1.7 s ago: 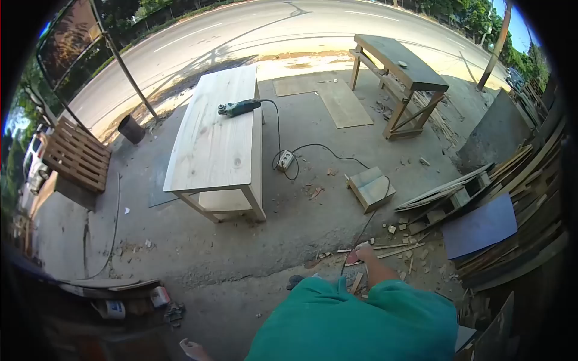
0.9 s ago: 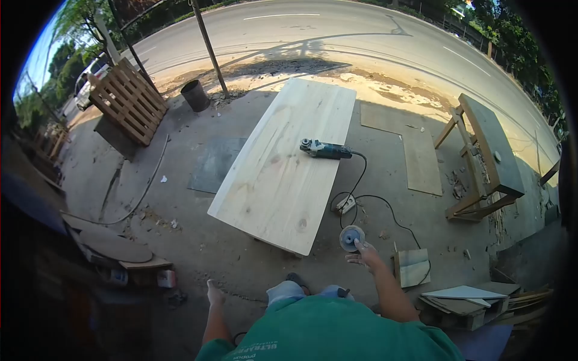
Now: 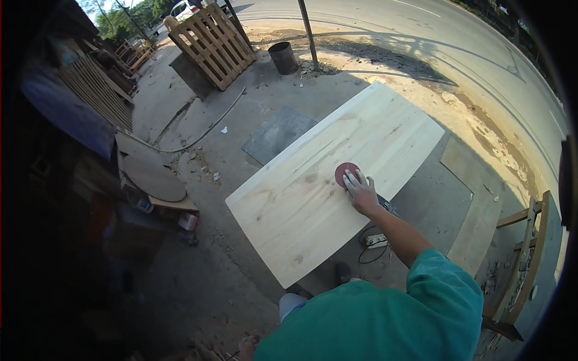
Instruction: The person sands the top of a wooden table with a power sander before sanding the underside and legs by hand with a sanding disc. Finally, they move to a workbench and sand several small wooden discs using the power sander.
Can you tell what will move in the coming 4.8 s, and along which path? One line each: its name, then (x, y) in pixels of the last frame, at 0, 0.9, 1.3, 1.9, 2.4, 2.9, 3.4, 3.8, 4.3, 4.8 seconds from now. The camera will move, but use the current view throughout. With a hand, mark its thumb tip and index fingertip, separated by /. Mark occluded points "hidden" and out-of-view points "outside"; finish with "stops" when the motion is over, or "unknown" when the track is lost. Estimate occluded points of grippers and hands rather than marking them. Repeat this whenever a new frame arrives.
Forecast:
left hand: (252, 334)/(253, 335) (269, 339)/(269, 339) (272, 341)/(272, 342) (274, 342)/(274, 343) (279, 343)/(279, 342) unknown
right hand: (351, 191)/(346, 176) (341, 179)/(346, 172) (348, 172)/(360, 167) (360, 174)/(373, 174) (419, 250)/(423, 256) unknown

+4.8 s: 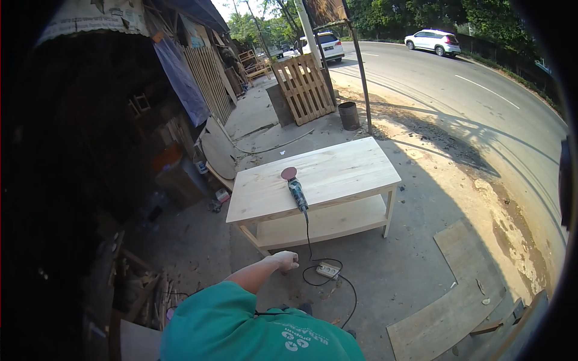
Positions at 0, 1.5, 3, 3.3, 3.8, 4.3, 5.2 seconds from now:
teal corded angle grinder (power sander): (297, 193) (297, 193) (296, 191) (304, 202) (303, 205) (295, 200) (308, 189)
dark red sanding disc: (288, 173) (288, 173) (289, 173) (296, 178) (288, 186) (279, 184) (304, 162)
tan round pad with dark rim: hidden hidden (277, 191) (263, 193) (261, 197) (253, 188) (253, 188)

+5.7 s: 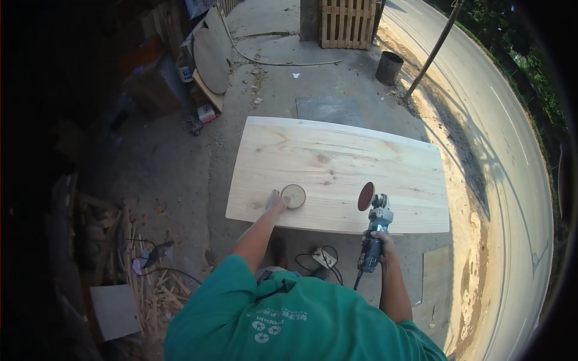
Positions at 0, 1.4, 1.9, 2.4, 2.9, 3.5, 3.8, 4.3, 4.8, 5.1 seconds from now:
teal corded angle grinder (power sander): (374, 236) (379, 230) (324, 217) (401, 220) (341, 189) (358, 160) (358, 154) (411, 160) (416, 168) (411, 162)
dark red sanding disc: (366, 196) (370, 204) (311, 203) (394, 203) (329, 177) (349, 150) (346, 143) (402, 148) (404, 155) (400, 149)
tan round pad with dark rim: (293, 196) (245, 191) (241, 194) (239, 208) (280, 208) (301, 199) (323, 191) stops
left hand: (288, 196)/(277, 191) (236, 192)/(238, 190) (231, 194)/(233, 192) (233, 201)/(236, 200) (280, 198)/(282, 200) (298, 187)/(298, 189) (321, 179)/(320, 180) (289, 159)/(279, 149) (291, 157)/(280, 148) unknown
right hand: (373, 234)/(371, 229) (369, 232)/(381, 225) (326, 233)/(337, 217) (389, 226)/(404, 221) (342, 203)/(352, 192) (361, 172)/(368, 163) (360, 165)/(364, 154) (405, 167)/(416, 163) (409, 174)/(419, 169) (403, 167)/(415, 164)

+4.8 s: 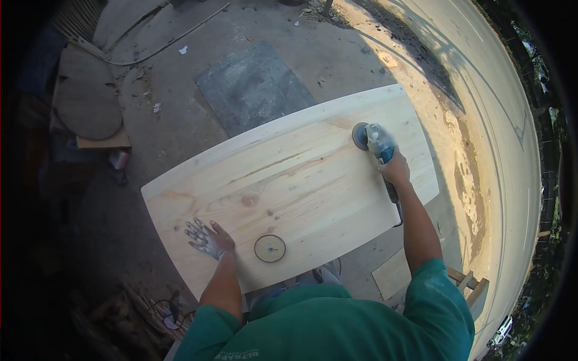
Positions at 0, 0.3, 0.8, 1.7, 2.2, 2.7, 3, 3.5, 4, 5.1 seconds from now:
teal corded angle grinder (power sander): (385, 153) (375, 148) (241, 169) (323, 135) (197, 195) (276, 168) (161, 200) (217, 208) (202, 218) (228, 222)
dark red sanding disc: (362, 136) (353, 130) (219, 164) (299, 127) (177, 197) (251, 155) (145, 201) (195, 207) (182, 216) (208, 223)
right hand: (378, 167)/(390, 152) (365, 161)/(382, 147) (254, 181)/(254, 164) (322, 156)/(336, 132) (209, 211)/(208, 189) (271, 183)/(284, 163) (168, 214)/(167, 194) (226, 226)/(225, 203) (213, 235)/(213, 214) (247, 233)/(244, 214)

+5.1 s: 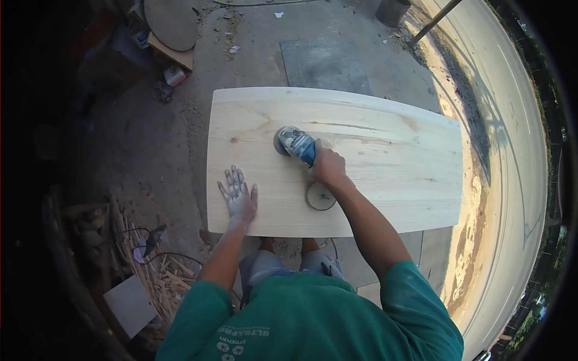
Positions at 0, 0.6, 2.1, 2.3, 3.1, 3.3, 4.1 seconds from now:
teal corded angle grinder (power sander): (304, 149) (421, 173) (381, 207) (401, 213) (362, 246) (409, 240) (246, 115)
dark red sanding disc: (284, 141) (405, 153) (367, 184) (393, 193) (349, 224) (405, 220) (227, 114)
tan round pad with dark rim: (321, 195) (321, 195) (197, 289) (192, 285) (194, 276) (186, 277) (185, 308)
left hand: (254, 185)/(237, 169) (344, 156)/(336, 135) (197, 282)/(191, 282) (192, 277)/(188, 278) (194, 267)/(192, 269) (188, 267)/(186, 269) (179, 299)/(180, 302)
right hand: (318, 166)/(323, 148) (414, 182)/(426, 172) (369, 217)/(387, 206) (387, 219)/(405, 214) (351, 260)/(370, 248) (395, 244)/(412, 238) (248, 138)/(257, 115)

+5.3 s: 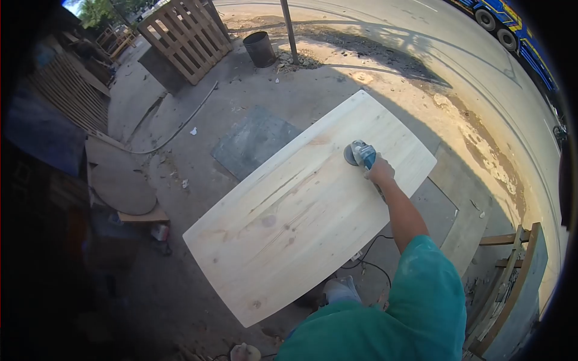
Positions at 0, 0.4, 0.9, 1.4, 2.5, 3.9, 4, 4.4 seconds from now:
teal corded angle grinder (power sander): (367, 158) (419, 210) (346, 242) (309, 260) outside outside stops
dark red sanding disc: (352, 154) (424, 176) (332, 198) (285, 224) outside outside outside outside
tan round pad with dark rim: (248, 354) (270, 293) hidden hidden hidden outside stops
left hand: (245, 338)/(248, 341) (277, 282)/(275, 281) (340, 285)/(330, 273) (316, 298)/(304, 294) outside outside stops
right hand: (368, 177)/(377, 161) (415, 201)/(416, 201) (338, 234)/(341, 228) (300, 252)/(304, 245) outside outside outside outside

